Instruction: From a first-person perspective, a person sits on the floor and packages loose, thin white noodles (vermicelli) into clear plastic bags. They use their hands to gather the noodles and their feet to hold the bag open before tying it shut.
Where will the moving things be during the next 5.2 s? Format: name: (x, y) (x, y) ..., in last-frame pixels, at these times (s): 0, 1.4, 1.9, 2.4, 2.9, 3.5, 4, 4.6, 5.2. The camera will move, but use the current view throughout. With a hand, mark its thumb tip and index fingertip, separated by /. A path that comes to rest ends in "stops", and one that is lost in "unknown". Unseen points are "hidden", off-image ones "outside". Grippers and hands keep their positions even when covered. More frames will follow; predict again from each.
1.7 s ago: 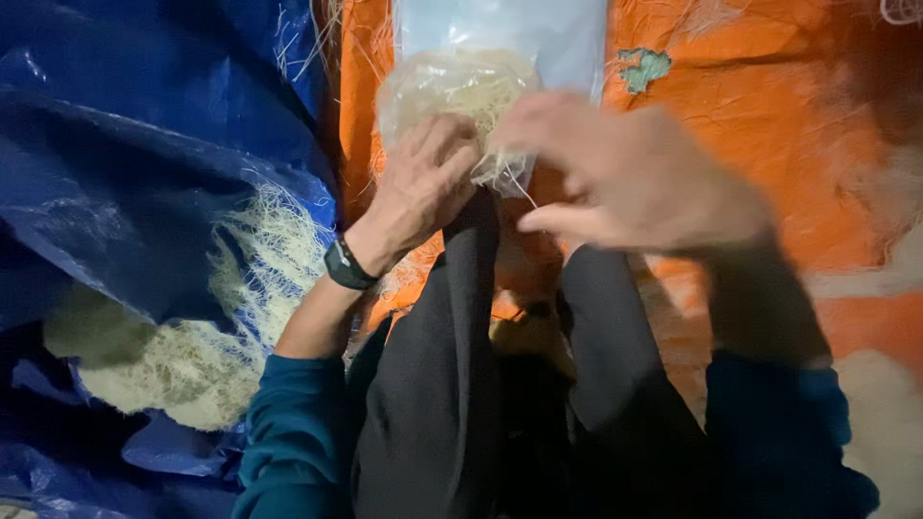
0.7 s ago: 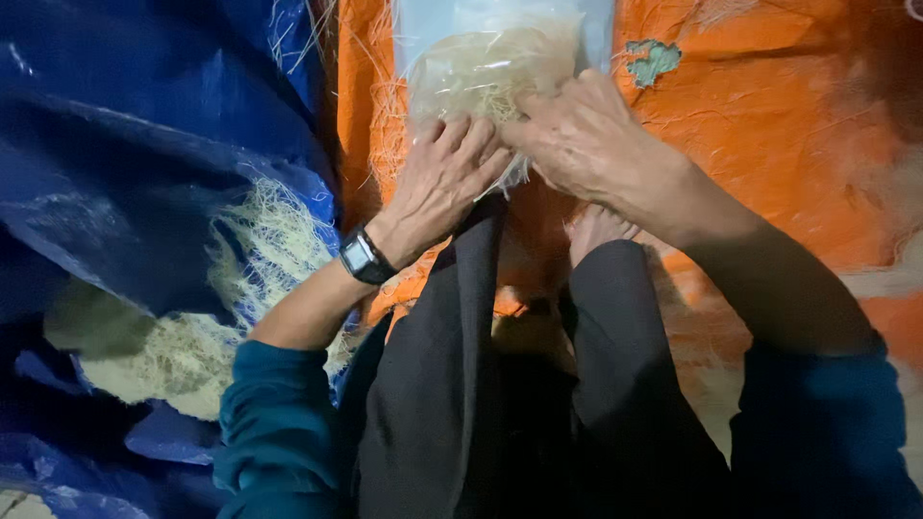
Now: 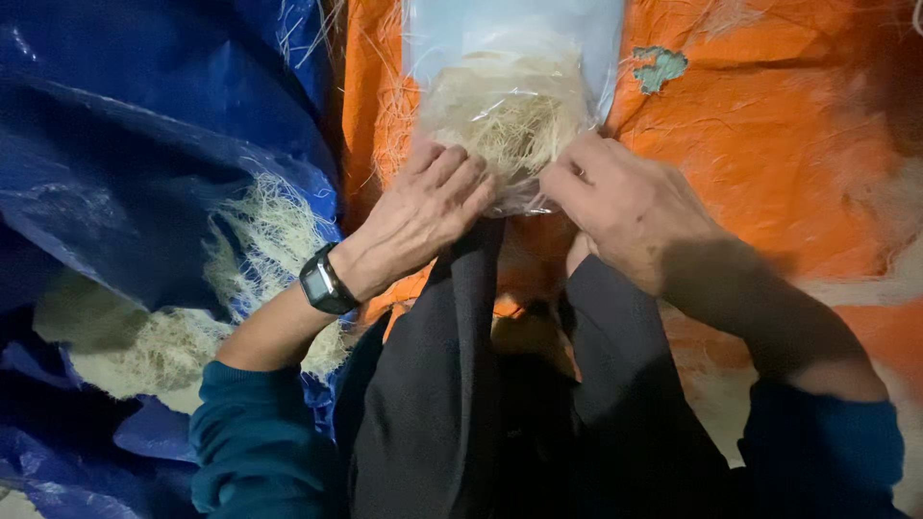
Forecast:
clear plastic bag of noodles: (505, 124) (515, 138) (510, 111) (459, 132) (487, 125) (491, 126) (468, 108) (485, 130) (497, 133)
handful of white noodles: hidden hidden hidden hidden (262, 250) (242, 260) (432, 203) (510, 110) hidden
left hand: (483, 203)/(490, 193) (511, 157)/(528, 115) (525, 131)/(519, 136) (335, 150)/(337, 154) (331, 243)/(265, 192) (248, 266)/(241, 252) (410, 222)/(420, 185) (503, 145)/(528, 84) (462, 217)/(450, 222)
right hand: (568, 203)/(552, 194) (582, 216)/(582, 228) (579, 187)/(586, 207) (533, 231)/(546, 230) (550, 222)/(571, 221) (541, 221)/(562, 229) (528, 225)/(538, 239) (545, 224)/(557, 244) (606, 207)/(605, 218)

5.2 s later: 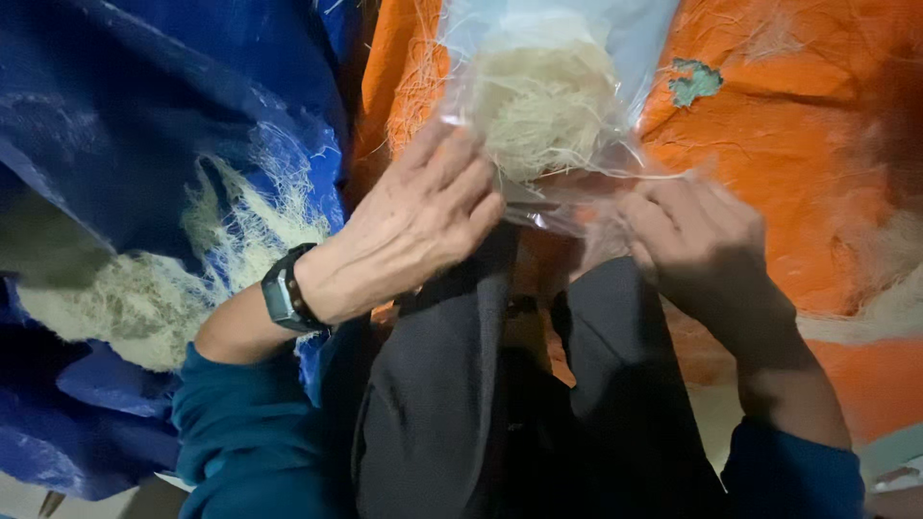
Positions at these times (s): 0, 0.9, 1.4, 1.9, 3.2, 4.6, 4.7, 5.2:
clear plastic bag of noodles: (545, 118) (580, 135) (592, 91) (621, 90) (590, 88) (596, 83) stops
left hand: (497, 199)/(485, 202) (493, 113)/(536, 95) (506, 130)/(529, 114) (566, 149)/(580, 142) (537, 132)/(565, 122) (533, 100)/(548, 85) (524, 98)/(542, 82) (538, 95)/(550, 99)
right hand: (637, 211)/(633, 222) (653, 232)/(664, 250) (676, 235)/(686, 252) (642, 238)/(640, 254) (617, 213)/(617, 229) (604, 222)/(611, 234) stops

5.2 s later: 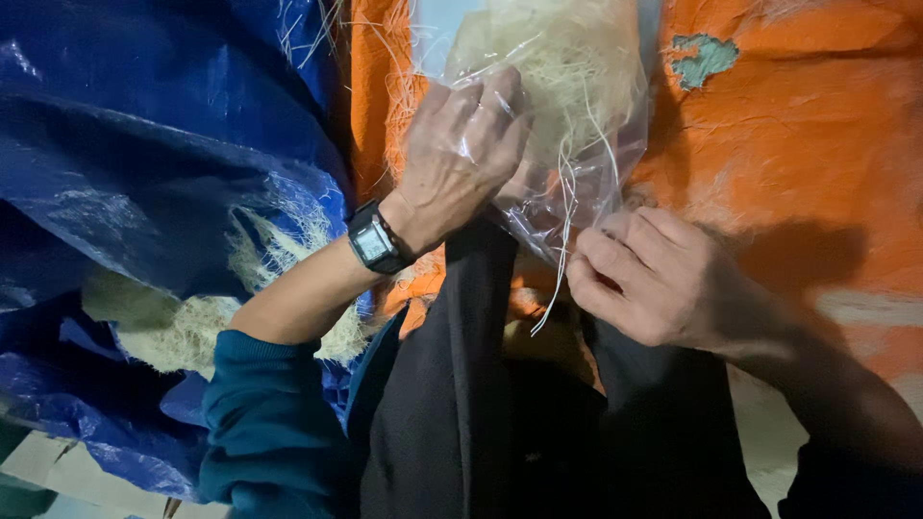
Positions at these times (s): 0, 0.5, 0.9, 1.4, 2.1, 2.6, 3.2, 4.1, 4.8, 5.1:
clear plastic bag of noodles: (555, 101) (558, 98) (545, 97) (551, 98) (569, 102) (576, 97) (579, 95) (592, 101) (601, 112) (601, 112)
left hand: (511, 117)/(522, 120) (522, 106)/(519, 110) (492, 177)/(487, 180) (555, 332)/(543, 329) (584, 308)/(580, 303) (599, 257)/(597, 256) (596, 259)/(607, 256) (595, 266)/(635, 276) (575, 259)/(656, 265) (561, 269)/(655, 271)
right hand: (578, 257)/(586, 269) (575, 251)/(583, 261) (579, 251)/(586, 268) (578, 286)/(578, 266) (653, 386)/(670, 380) (622, 275)/(607, 263) (629, 268)/(643, 285) (681, 312)/(666, 321) (685, 357)/(711, 357) (713, 358)/(736, 370)

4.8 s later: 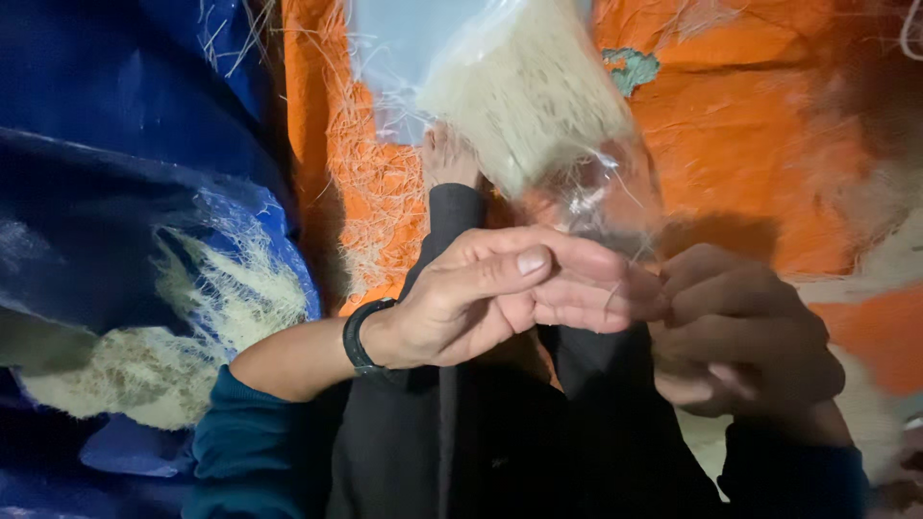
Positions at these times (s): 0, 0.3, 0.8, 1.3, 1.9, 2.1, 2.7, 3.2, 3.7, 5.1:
clear plastic bag of noodles: (537, 110) (537, 110) (537, 110) (537, 110) (537, 110) (537, 110) (537, 110) (537, 110) (537, 110) (615, 164)
left hand: (545, 270)/(617, 271) (532, 280)/(619, 277) (504, 299)/(605, 283) (497, 261)/(565, 243) (633, 309)/(651, 308) (624, 267)/(642, 263) (378, 88)/(394, 76) (358, 105)/(353, 129) (342, 110)/(342, 130) (513, 177)/(584, 137)
right hand: (648, 354)/(669, 352) (676, 355)/(693, 363) (701, 374)/(683, 371) (701, 385)/(693, 378) (894, 293)/(870, 294) (852, 275)/(841, 293) (625, 172)/(636, 191) outside/(408, 18) outside (630, 176)/(634, 191)

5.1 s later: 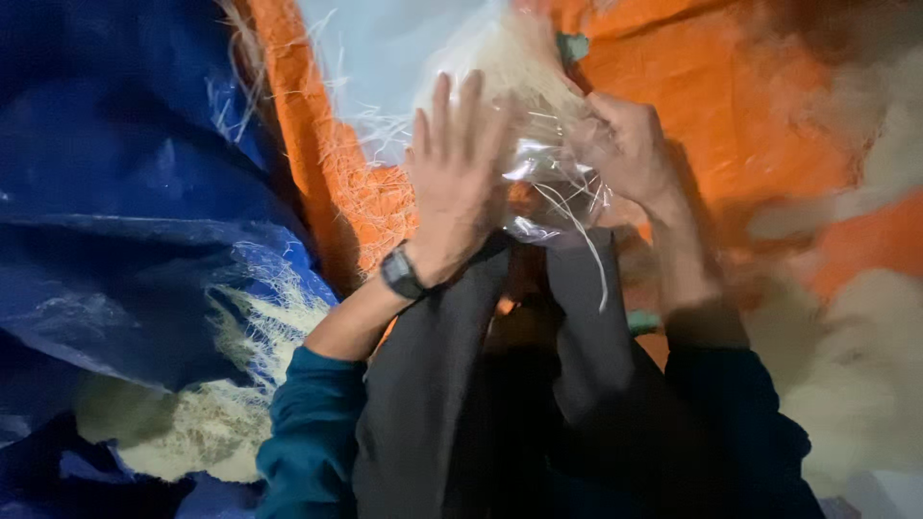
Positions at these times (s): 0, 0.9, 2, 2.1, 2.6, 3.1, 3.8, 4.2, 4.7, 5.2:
clear plastic bag of noodles: (526, 115) (542, 104) (536, 107) (528, 105) (553, 99) (582, 123) (551, 127) (548, 125) (558, 111) (509, 93)
left hand: (465, 163)/(514, 107) (551, 204)/(538, 205) (561, 167)/(557, 160) (541, 168)/(529, 169) (624, 125)/(638, 68) (512, 172)/(517, 142) (507, 196)/(497, 214) (506, 245)/(481, 126) (536, 161)/(549, 163) (504, 187)/(520, 162)
right hand: (579, 137)/(586, 149) (570, 204)/(584, 193) (576, 226)/(603, 234) (568, 225)/(593, 236) (580, 221)/(597, 236) (686, 202)/(718, 194) (666, 219)/(661, 208) (663, 210)/(663, 208) (621, 172)/(621, 126) (634, 180)/(641, 172)

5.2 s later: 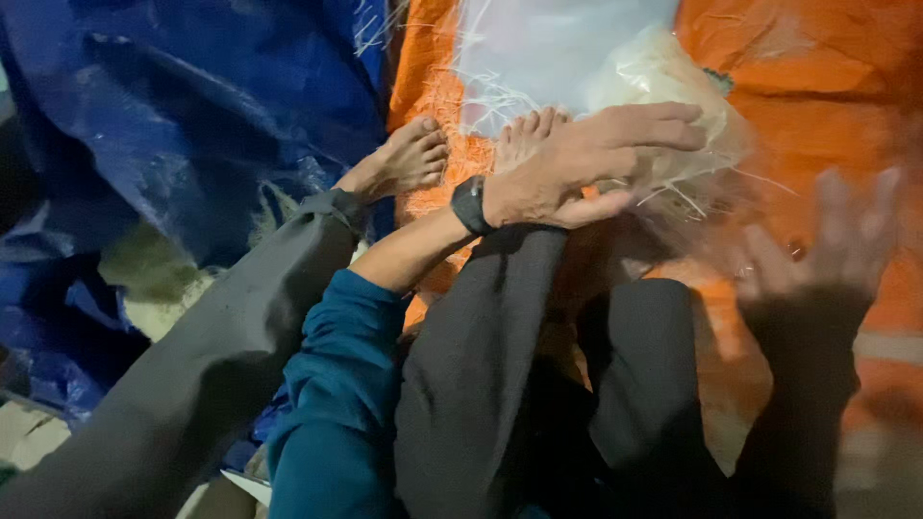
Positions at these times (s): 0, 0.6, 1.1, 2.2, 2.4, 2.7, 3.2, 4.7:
clear plastic bag of noodles: (671, 115) (716, 155) (700, 140) (660, 127) (653, 131) (661, 133) (645, 143) (616, 150)
left hand: (632, 204)/(659, 187) (680, 161)/(727, 165) (670, 151)/(685, 155) (693, 235)/(705, 229) (683, 233)/(694, 201) (659, 233)/(681, 220) (578, 237)/(597, 216) (610, 229)/(618, 227)
right hand: (737, 246)/(749, 241) (751, 260)/(778, 285) (756, 230)/(756, 214) (763, 203)/(747, 198) (747, 241)/(729, 210) (760, 217)/(747, 198) (726, 237)/(703, 219) (652, 230)/(650, 224)

